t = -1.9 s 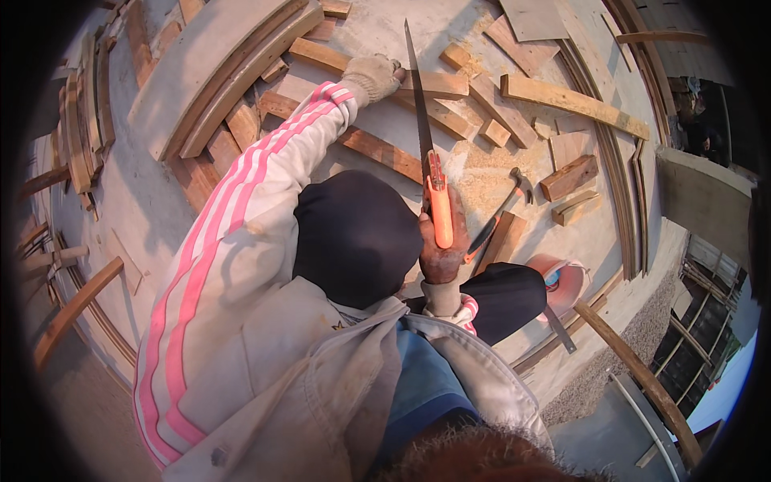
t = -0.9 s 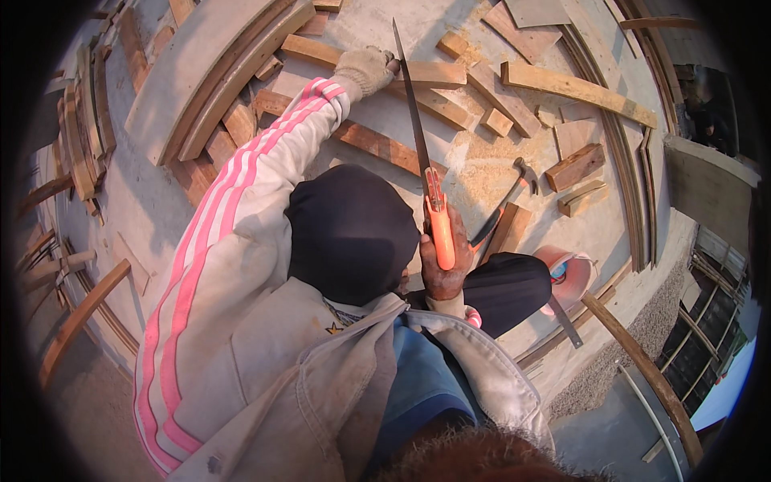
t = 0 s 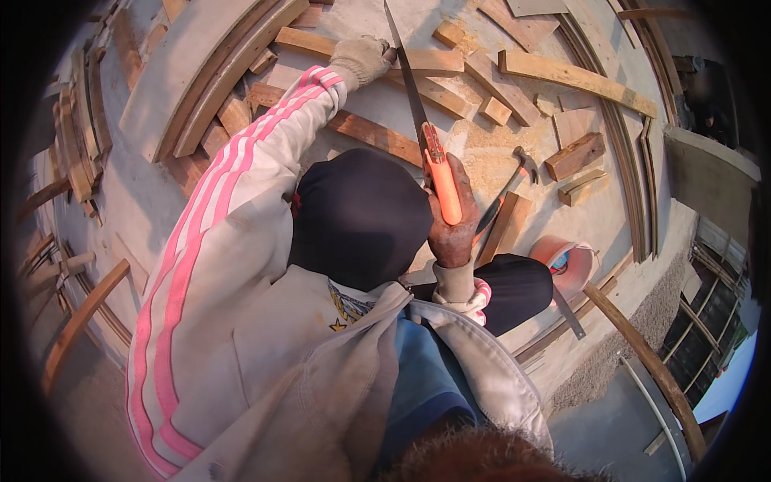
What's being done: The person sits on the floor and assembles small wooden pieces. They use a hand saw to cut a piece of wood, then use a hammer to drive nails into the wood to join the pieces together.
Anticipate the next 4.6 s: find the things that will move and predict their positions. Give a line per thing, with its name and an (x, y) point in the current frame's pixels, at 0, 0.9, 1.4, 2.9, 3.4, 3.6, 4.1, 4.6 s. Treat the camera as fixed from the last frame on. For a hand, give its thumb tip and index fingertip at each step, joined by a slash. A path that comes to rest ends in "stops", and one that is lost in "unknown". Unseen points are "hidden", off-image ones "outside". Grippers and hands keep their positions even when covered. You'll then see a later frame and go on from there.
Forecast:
hand saw with orange handle: (426, 130) (427, 127) (425, 106) (446, 162) (439, 122) (437, 124) (435, 133) (441, 175)
left hand: (391, 52)/(380, 51) (382, 75)/(378, 52) (382, 71)/(381, 49) (381, 73)/(380, 47) (387, 73)/(376, 49) (388, 73)/(375, 51) (380, 68)/(379, 43) (375, 59)/(375, 41)
right hand: (430, 194)/(448, 155) (431, 190)/(450, 151) (435, 171)/(449, 130) (455, 231)/(469, 193) (451, 185)/(465, 147) (446, 187)/(461, 151) (440, 202)/(461, 162) (444, 246)/(465, 201)

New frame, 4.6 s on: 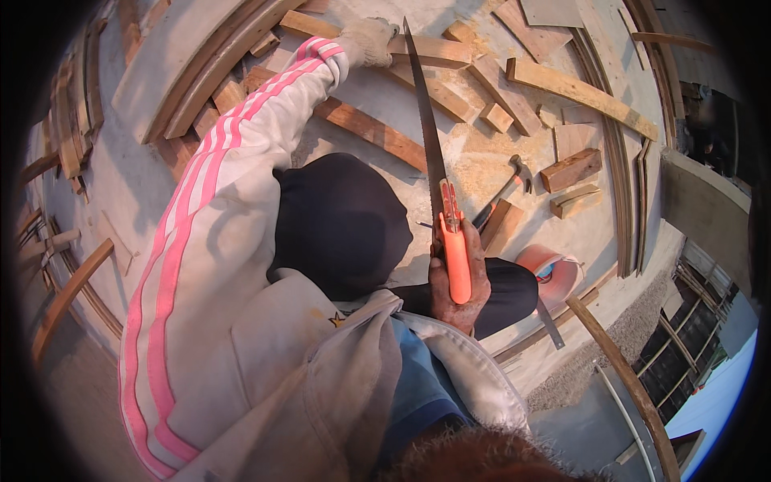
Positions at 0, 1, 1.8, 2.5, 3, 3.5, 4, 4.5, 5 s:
hand saw with orange handle: (442, 183) (447, 167) (449, 190) (443, 139) (447, 120) (448, 109) (441, 112) (448, 152) (447, 135)
short wooden block: (431, 51) (434, 50) (432, 50) (437, 63) (443, 64) (440, 62) (440, 71) stops
left hand: (385, 53)/(387, 34) (384, 50)/(387, 34) (388, 51)/(390, 33) (397, 69)/(392, 46) (410, 63)/(402, 45) (415, 42)/(403, 41) (414, 52)/(403, 52) (408, 57)/(403, 51) (406, 58)/(406, 49)
right hand: (438, 255)/(464, 213) (447, 240)/(467, 202) (447, 255)/(469, 216) (437, 212)/(459, 173) (439, 187)/(465, 150) (441, 174)/(463, 136) (432, 174)/(454, 137) (443, 222)/(464, 181) (441, 207)/(463, 168)

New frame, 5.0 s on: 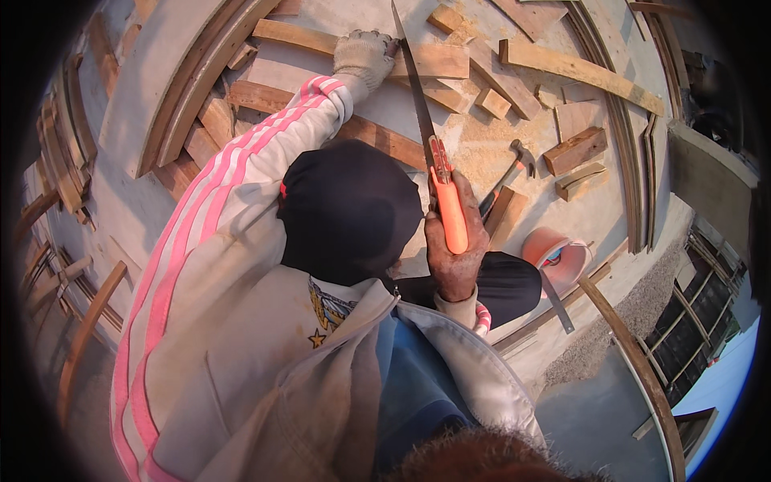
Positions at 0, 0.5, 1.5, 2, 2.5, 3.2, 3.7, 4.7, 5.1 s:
hand saw with orange handle: (432, 140) (430, 113) (423, 90) (426, 120) (439, 161) (423, 86) (422, 89) (437, 165) (437, 162)
right hand: (434, 216)/(453, 173) (438, 182)/(455, 137) (427, 156)/(440, 116) (433, 187)/(448, 144) (443, 233)/(457, 190) (425, 148)/(440, 110) (427, 159)/(443, 118) (437, 232)/(458, 193) (438, 226)/(455, 183)

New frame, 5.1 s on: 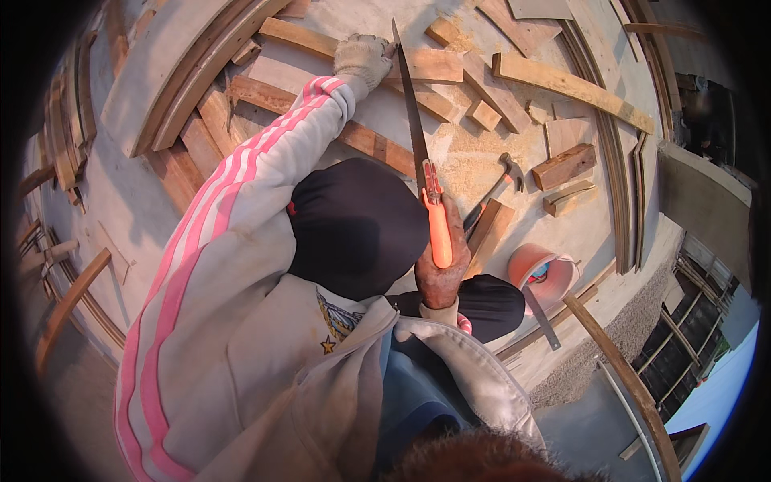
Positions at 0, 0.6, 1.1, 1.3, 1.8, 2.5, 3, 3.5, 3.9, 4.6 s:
hand saw with orange handle: (425, 163) (435, 196) (426, 161) (415, 120) (423, 162) (422, 117) (422, 95) (420, 104) (420, 114) (433, 198)
right hand: (423, 228)/(443, 184) (433, 259)/(450, 217) (427, 229)/(444, 188) (419, 187)/(436, 148) (427, 230)/(444, 192) (418, 181)/(437, 141) (423, 167)/(436, 130) (419, 170)/(435, 131) (419, 188)/(439, 150) (430, 266)/(449, 231)

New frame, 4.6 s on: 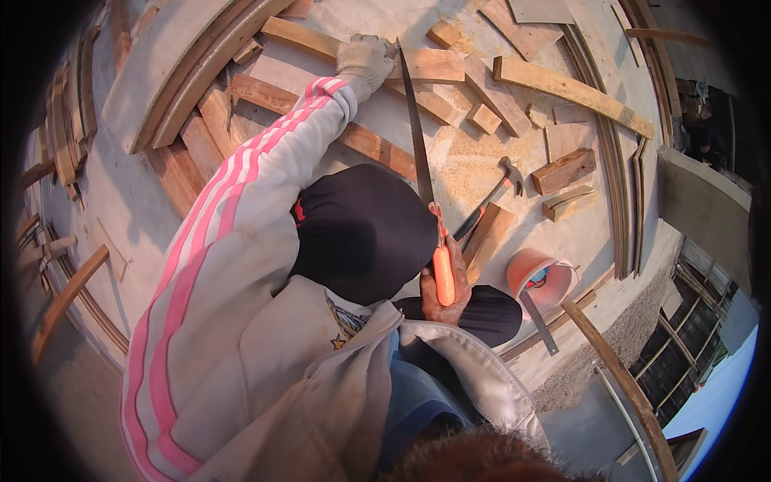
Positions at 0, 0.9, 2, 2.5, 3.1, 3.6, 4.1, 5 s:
hand saw with orange handle: (430, 199) (429, 199) (418, 104) (422, 129) (431, 203) (429, 205) (408, 118) (396, 105)
short wooden block: (425, 65) (425, 65) (430, 71) (428, 70) (425, 67) (428, 71) (430, 74) (408, 67)
left hand: (395, 49)/(382, 49) (390, 48)/(377, 48) (395, 44)/(381, 47) (397, 56)/(382, 58) (393, 49)/(379, 51) (393, 50)/(379, 49) (378, 81)/(376, 55) (362, 71)/(356, 50)
right hand: (427, 267)/(446, 232) (424, 249)/(444, 214) (419, 160)/(436, 123) (422, 192)/(440, 160) (430, 257)/(446, 220) (428, 256)/(445, 219) (393, 175)/(421, 137) (394, 169)/(414, 126)

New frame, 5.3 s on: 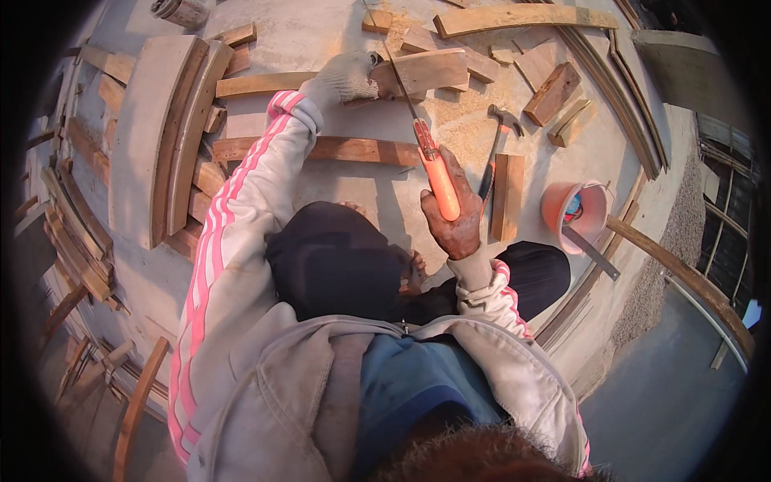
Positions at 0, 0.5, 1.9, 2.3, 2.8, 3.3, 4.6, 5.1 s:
hand saw with orange handle: (420, 125) (530, 151) (642, 251) (635, 263) (587, 159) (433, 119) (519, 168) (576, 131)
short wooden block: (419, 74) (482, 91) (493, 88) (488, 86) (366, 75) (413, 71) hidden (357, 84)
left hand: (379, 86)/(370, 65) (317, 124)/(313, 84) (441, 76)/(463, 47) (444, 71)/(448, 43) (336, 78)/(319, 43) (376, 74)/(366, 38) (336, 64)/(329, 37) (408, 184)/(413, 168)
right hand: (429, 192)/(441, 143) (511, 231)/(547, 193) (609, 294)/(645, 271) (607, 312)/(648, 284) (563, 229)/(599, 186) (436, 172)/(453, 137) (501, 156)/(512, 118) (583, 91)/(592, 45)

